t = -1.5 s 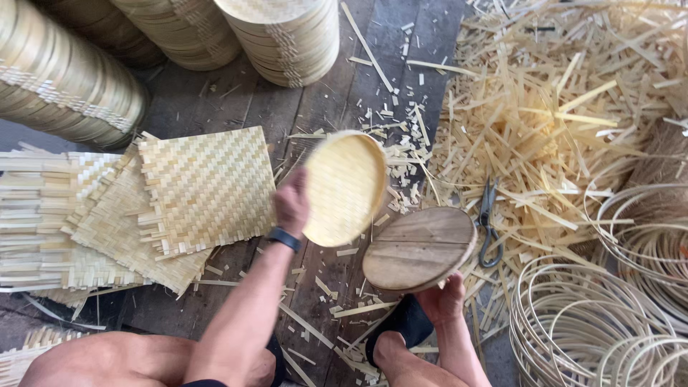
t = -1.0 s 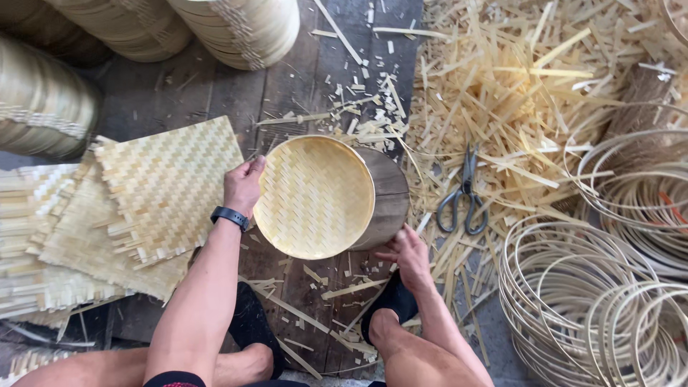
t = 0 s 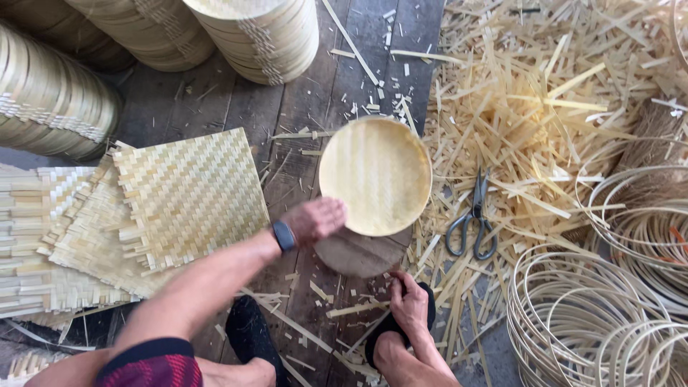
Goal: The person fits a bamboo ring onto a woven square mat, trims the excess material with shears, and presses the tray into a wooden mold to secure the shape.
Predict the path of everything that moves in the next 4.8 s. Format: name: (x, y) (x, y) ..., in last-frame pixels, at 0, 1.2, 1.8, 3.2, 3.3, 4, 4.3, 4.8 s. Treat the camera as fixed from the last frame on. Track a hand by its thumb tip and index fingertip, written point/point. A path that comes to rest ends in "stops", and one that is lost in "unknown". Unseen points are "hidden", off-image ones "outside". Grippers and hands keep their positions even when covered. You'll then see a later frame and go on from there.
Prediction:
round woven bamboo tray: (375, 176) outside hidden hidden hidden hidden hidden hidden
square woven bamboo mat: (193, 199) (193, 199) (200, 187) (363, 225) (361, 224) (364, 208) (370, 205) (371, 203)
left hand: (336, 215)/(346, 211) (239, 20)/(249, 1) (220, 241)/(216, 210) (313, 215)/(306, 208) (313, 214)/(306, 206) (354, 272)/(375, 234) (359, 272)/(384, 232) (363, 270)/(382, 226)
right hand: (394, 279)/(393, 272) (394, 278)/(394, 271) (393, 275)/(394, 269) (407, 250)/(412, 249) (407, 250)/(412, 250) (497, 268)/(510, 267) (627, 369)/(675, 386) outside

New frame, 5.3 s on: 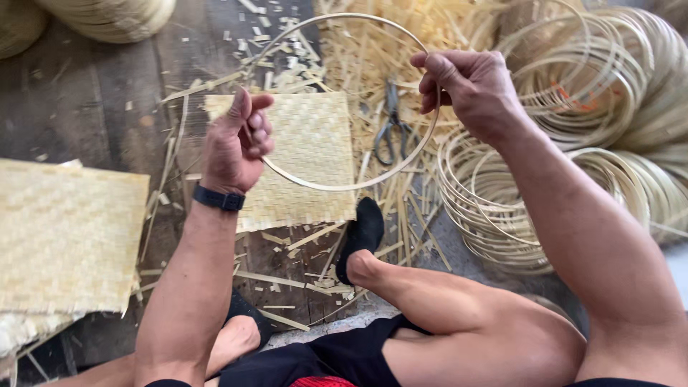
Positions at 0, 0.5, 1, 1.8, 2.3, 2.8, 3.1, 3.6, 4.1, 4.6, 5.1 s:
thin bamboo ring: (342, 102) (301, 152) (311, 185) (297, 160) (292, 169) stops
left hand: (231, 90)/(266, 100) (215, 104)/(220, 125) (268, 130)/(257, 151) (217, 135)/(227, 153) (237, 178)/(232, 163) (238, 171)/(234, 170) (241, 171)/(235, 170) (240, 170)/(236, 169) (286, 120)/(278, 110) (281, 116)/(278, 115) (283, 112)/(280, 121)
right hand: (427, 57)/(413, 63) (362, 105)/(356, 133) (353, 124)/(384, 144) (371, 121)/(361, 143) (344, 159)/(347, 149) (344, 157)/(348, 152) (343, 156)/(347, 151) (345, 157)/(349, 152) (270, 227)/(269, 182) (262, 214)/(262, 182) (295, 110)/(294, 106)

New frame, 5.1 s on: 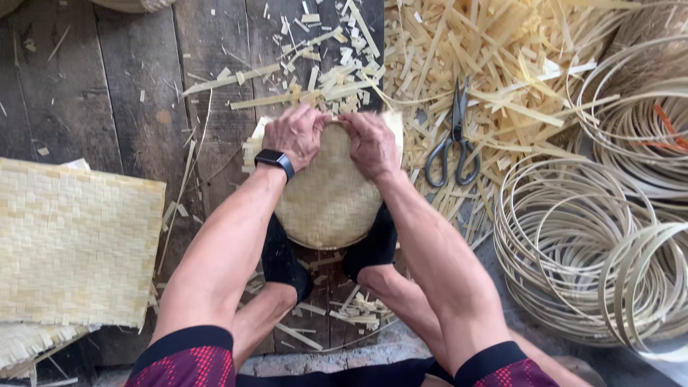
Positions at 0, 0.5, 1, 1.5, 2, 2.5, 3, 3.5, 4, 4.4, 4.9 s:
square woven bamboo mat: (326, 181) (327, 176) (327, 185) (331, 174) (325, 167) (335, 164) (318, 190) (308, 196) (314, 199) (320, 194) (323, 198)
thin bamboo ring: (328, 185) (328, 179) (333, 185) (336, 175) (327, 169) (338, 168) (326, 198) (316, 200) (319, 203) (328, 200) (330, 203)
metal shears: (456, 138) (456, 138) (456, 138) (456, 138) (456, 138) (456, 138) (456, 138) (450, 164) (439, 232) (392, 187) (401, 187)
left hand: (327, 116)/(322, 123) (329, 106)/(310, 127) (310, 110)/(317, 99) (285, 108)/(278, 130) (283, 99)/(280, 134) (329, 131)/(292, 127) (298, 238)/(310, 234) (342, 231)/(315, 156) (342, 230)/(328, 165) (374, 200)/(319, 158) (365, 203)/(330, 163)
right hand: (345, 120)/(343, 114) (368, 126)/(377, 135) (325, 98)/(326, 114) (304, 106)/(329, 124) (383, 127)/(388, 114) (590, 348)/(588, 337) (445, 200)/(452, 193) (439, 193)/(450, 182) (424, 241)/(442, 238) (395, 207)/(418, 197) (414, 195)/(425, 194)

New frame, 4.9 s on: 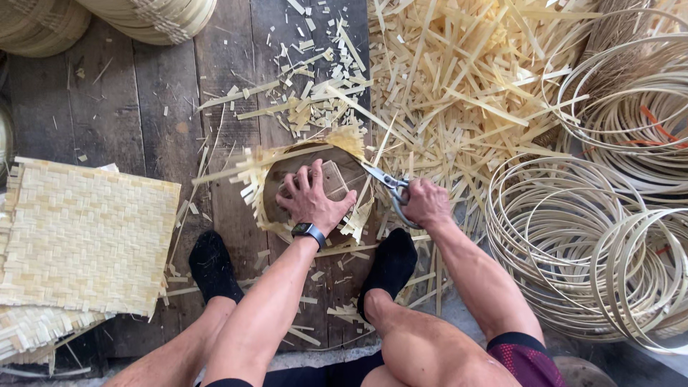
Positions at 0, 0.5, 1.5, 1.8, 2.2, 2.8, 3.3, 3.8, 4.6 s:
round wooden mold: (317, 193) (316, 197) (317, 201) (331, 184) (331, 184) (331, 184) (331, 184) (325, 193) (330, 198)
square woven bamboo mat: (312, 191) (311, 195) (310, 198) (325, 180) (325, 180) (325, 180) (325, 180) (321, 190) (327, 196)
thin bamboo ring: (318, 195) (317, 198) (318, 201) (330, 186) (330, 186) (330, 186) (330, 186) (325, 197) (329, 201)
metal shears: (391, 185) (392, 179) (429, 166) (438, 188) (476, 204) (503, 194) (457, 202) (393, 189) (394, 177)
left hand: (353, 197)/(318, 161) (350, 214)/(331, 169) (344, 224)/(339, 176) (394, 188)/(393, 140) (423, 162)/(435, 159) (448, 215)/(447, 221) (430, 97)/(398, 47) (352, 205)/(287, 172) (351, 227)/(306, 169)
right hand: (404, 192)/(416, 192) (400, 184)/(417, 176) (412, 174)/(422, 181) (442, 213)/(417, 219) (464, 238)/(423, 234) (475, 225)/(452, 217) (434, 212)/(444, 219) (393, 208)/(415, 197) (404, 187)/(421, 180)

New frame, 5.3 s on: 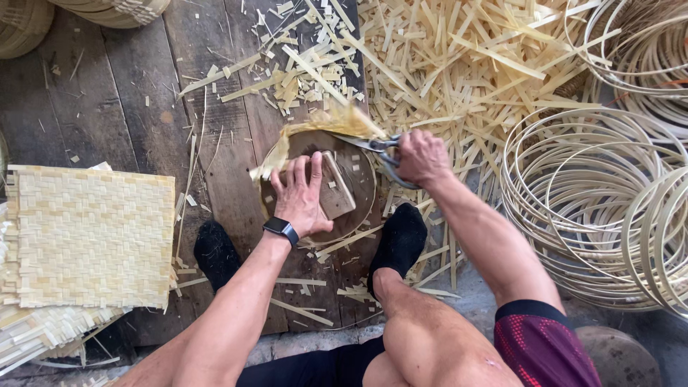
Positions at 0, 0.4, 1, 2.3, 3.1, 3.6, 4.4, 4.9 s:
round wooden mold: (318, 186) (317, 190) (321, 194) (319, 190) (319, 189) (319, 192) (320, 191) (334, 186)
metal shears: (378, 146) (380, 150) (391, 150) (397, 154) (396, 153) (396, 152) (443, 116) (468, 117)
left hand: (331, 229)/(315, 151) (317, 236)/(327, 157) (340, 221)/(300, 158) (344, 217)/(311, 152) (353, 205)/(327, 155) (344, 221)/(345, 167) (344, 209)/(349, 167) (360, 138)/(352, 132)
right hand: (400, 149)/(413, 143) (392, 150)/(406, 143) (411, 154)/(418, 148) (410, 153)/(419, 144) (404, 152)/(416, 141) (422, 150)/(414, 139) (435, 134)/(444, 133) (380, 172)/(385, 173)

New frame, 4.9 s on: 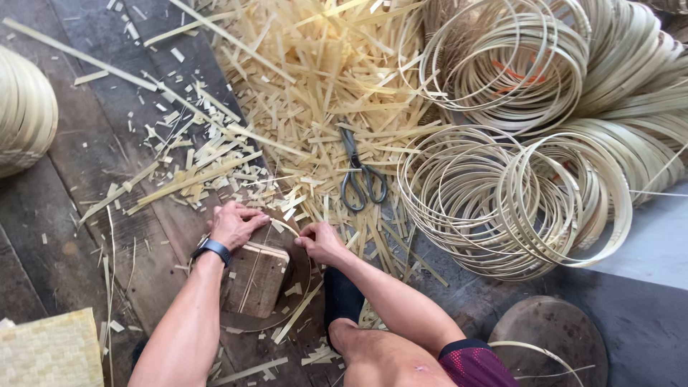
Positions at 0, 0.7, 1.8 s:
round wooden mold: (256, 271) (254, 278) (247, 259)
left hand: (268, 218)/(259, 215) (205, 256)/(201, 253) (247, 307)/(253, 302)
right hand: (297, 241)/(303, 241) (298, 252)/(308, 245) (298, 270)/(292, 268)

